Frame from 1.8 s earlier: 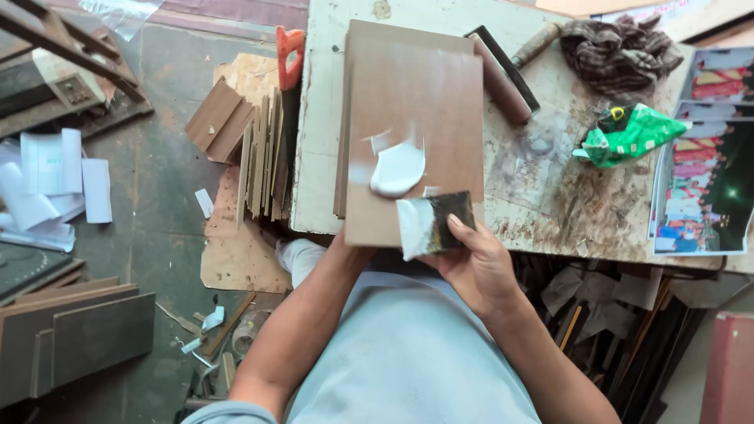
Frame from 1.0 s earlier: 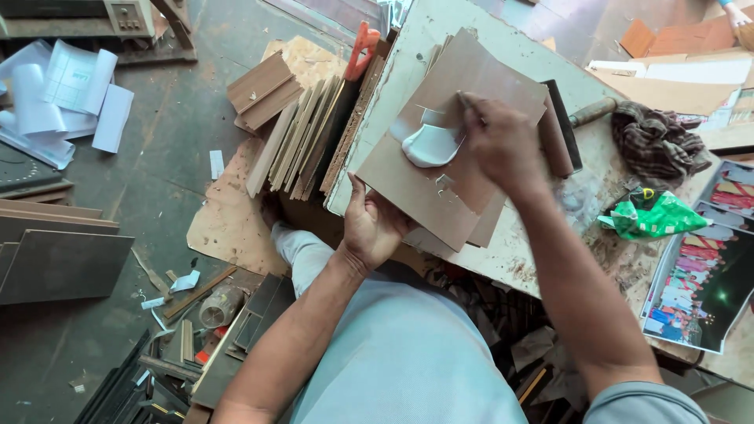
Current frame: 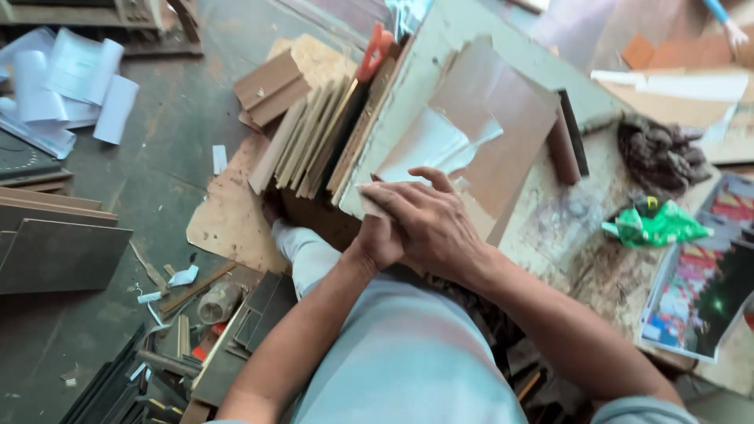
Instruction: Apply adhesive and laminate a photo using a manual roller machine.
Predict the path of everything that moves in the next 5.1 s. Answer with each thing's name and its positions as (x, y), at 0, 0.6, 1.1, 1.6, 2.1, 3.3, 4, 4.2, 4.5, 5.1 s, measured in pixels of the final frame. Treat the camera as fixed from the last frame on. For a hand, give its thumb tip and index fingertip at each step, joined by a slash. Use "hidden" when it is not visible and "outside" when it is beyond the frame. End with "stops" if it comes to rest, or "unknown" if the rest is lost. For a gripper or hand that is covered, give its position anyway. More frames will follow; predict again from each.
brown MDF board: (465, 147) (469, 140) (473, 138) (477, 127) (486, 134) (491, 129) (478, 118) stops
dark flat glue scraper: (379, 200) (500, 146) (467, 204) (461, 247) (492, 253) (613, 171) (412, 163) (517, 110) (471, 120) (454, 167)
left hand: (376, 180)/(426, 182) (376, 175)/(431, 169) (387, 168)/(437, 162) (390, 164)/(439, 163) (412, 173)/(447, 170) (393, 158)/(441, 155) (382, 166)/(432, 165) (391, 160)/(440, 164) (390, 161)/(445, 164) (394, 163)/(446, 167)
right hand: (397, 214)/(382, 184) (472, 181)/(475, 166) (477, 201)/(477, 182) (471, 241)/(469, 219) (510, 247)/(491, 230) (629, 176)/(616, 166) (432, 168)/(419, 139) (512, 144)/(516, 146) (493, 123)/(471, 108) (468, 178)/(462, 156)

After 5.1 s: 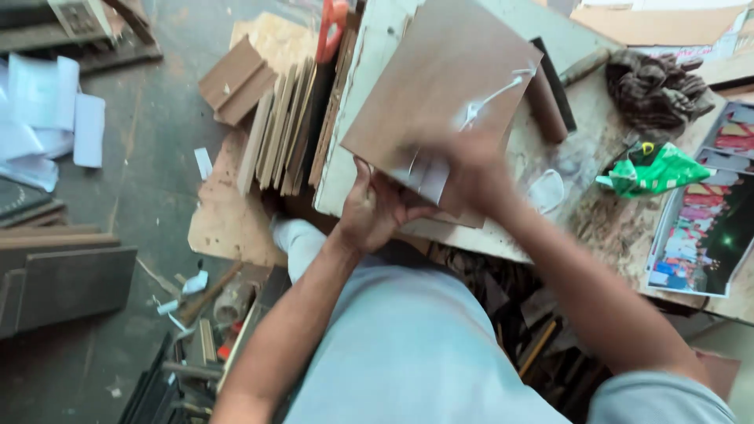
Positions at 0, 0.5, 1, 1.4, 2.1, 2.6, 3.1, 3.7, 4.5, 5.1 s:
dark flat glue scraper: (418, 155) (433, 158) (439, 178) (480, 167) (594, 83) (566, 82) (541, 38) (461, 194) (586, 212) (601, 107)
left hand: (357, 158)/(415, 152) (359, 163)/(415, 156) (364, 162)/(416, 154) (374, 161)/(417, 151) (374, 165)/(414, 151) (380, 165)/(418, 154) (380, 165)/(418, 152) (383, 166)/(419, 152) (398, 164)/(417, 152) (358, 159)/(408, 148)
right hand: (437, 165)/(425, 144) (456, 170)/(445, 152) (456, 189)/(442, 175) (481, 183)/(467, 166) (600, 94)/(595, 77) (567, 89)/(557, 91) (540, 37)/(535, 31) (483, 199)/(465, 191) (576, 206)/(580, 193) (598, 102)/(595, 97)

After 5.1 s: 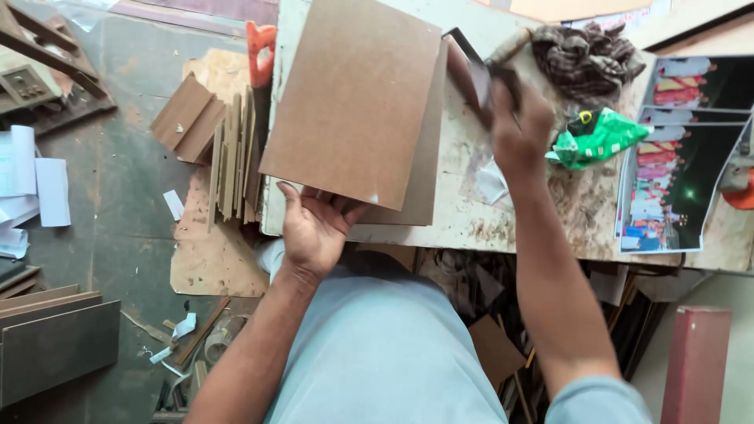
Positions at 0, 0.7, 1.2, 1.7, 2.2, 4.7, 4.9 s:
brown MDF board: (351, 100) (356, 111) (360, 110) (371, 113) (381, 105) (388, 94) (388, 94)
dark flat glue scraper: (495, 88) (405, 113) (502, 179) (464, 198) (474, 191) stops
printed group photo: (674, 188) (674, 188) (674, 188) (674, 188) (674, 188) hidden outside
left hand: (275, 180)/(330, 159) (281, 182)/(329, 160) (306, 195)/(338, 183) (202, 176)/(248, 150) (286, 121)/(316, 104) (322, 248)/(323, 246) (293, 101)/(302, 101)
right hand: (500, 84)/(498, 80) (405, 104)/(385, 105) (505, 175)/(503, 160) (479, 172)/(471, 147) (459, 124)/(436, 98) unknown

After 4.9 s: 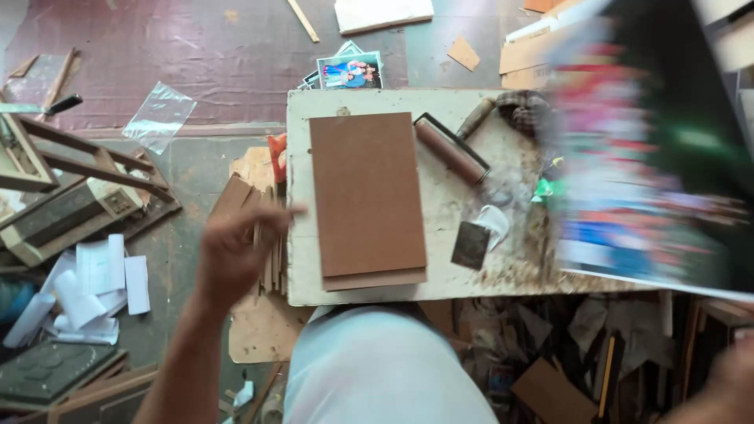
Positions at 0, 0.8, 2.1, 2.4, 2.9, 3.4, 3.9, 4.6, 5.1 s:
printed group photo: (648, 147) (328, 181) (358, 172) (366, 170) (373, 164) (380, 155) stops
left hand: (286, 222)/(292, 220) (333, 107)/(334, 105) (393, 112)/(385, 110) (398, 114)/(390, 112) (400, 111)/(390, 111) stops
right hand: (706, 254)/(696, 252) (411, 253)/(408, 250) (417, 264)/(426, 262) (421, 258)/(429, 256) (422, 256)/(430, 253) stops

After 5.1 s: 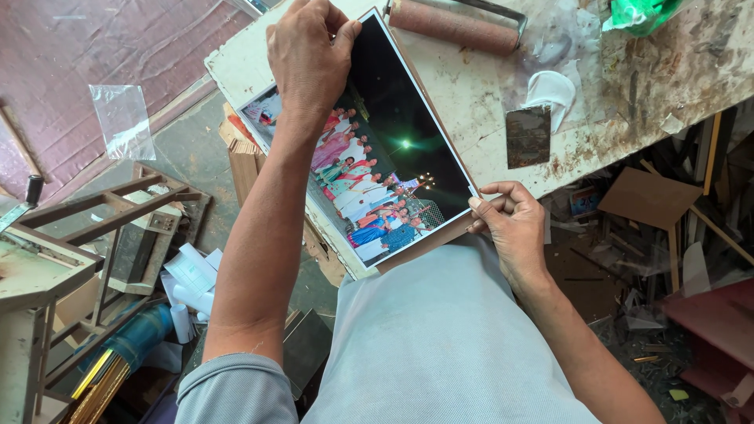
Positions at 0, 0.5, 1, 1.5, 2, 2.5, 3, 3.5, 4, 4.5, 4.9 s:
printed group photo: (360, 141) (360, 139) (369, 149) (361, 150) (361, 149) (367, 148) (366, 151) (365, 154) (364, 160) (374, 158) (378, 157)

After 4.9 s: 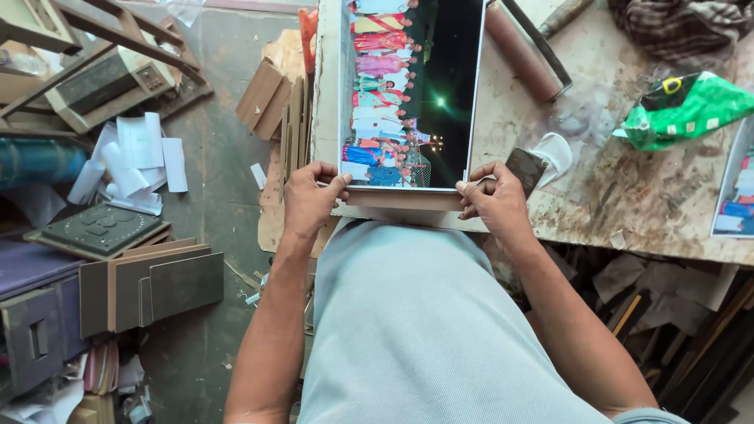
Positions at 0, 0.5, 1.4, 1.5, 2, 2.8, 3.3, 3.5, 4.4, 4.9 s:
printed group photo: (410, 92) (406, 94) (409, 93) (409, 91) (408, 92) (394, 77) (395, 88) (386, 85) (388, 107) (401, 95)
hand roller with wooden handle: (527, 49) (527, 49) (421, 175) (411, 177) outside (366, 173) (353, 38) (338, 161) (360, 9) outside
left hand: (348, 177)/(342, 178) (346, 175)/(341, 176) (350, 177)/(344, 177) (350, 178)/(342, 174) (347, 178)/(342, 171) (334, 173)/(339, 162) (358, 187)/(321, 148) (354, 188)/(285, 143) (359, 189)/(332, 141) (367, 193)/(336, 148)
right hand: (461, 183)/(471, 180) (576, 12)/(592, 23) (445, 118)/(456, 143) (413, 128)/(428, 151) outside (366, 124)/(373, 136) (347, 11)/(355, 7) (312, 145)/(323, 149) outside outside

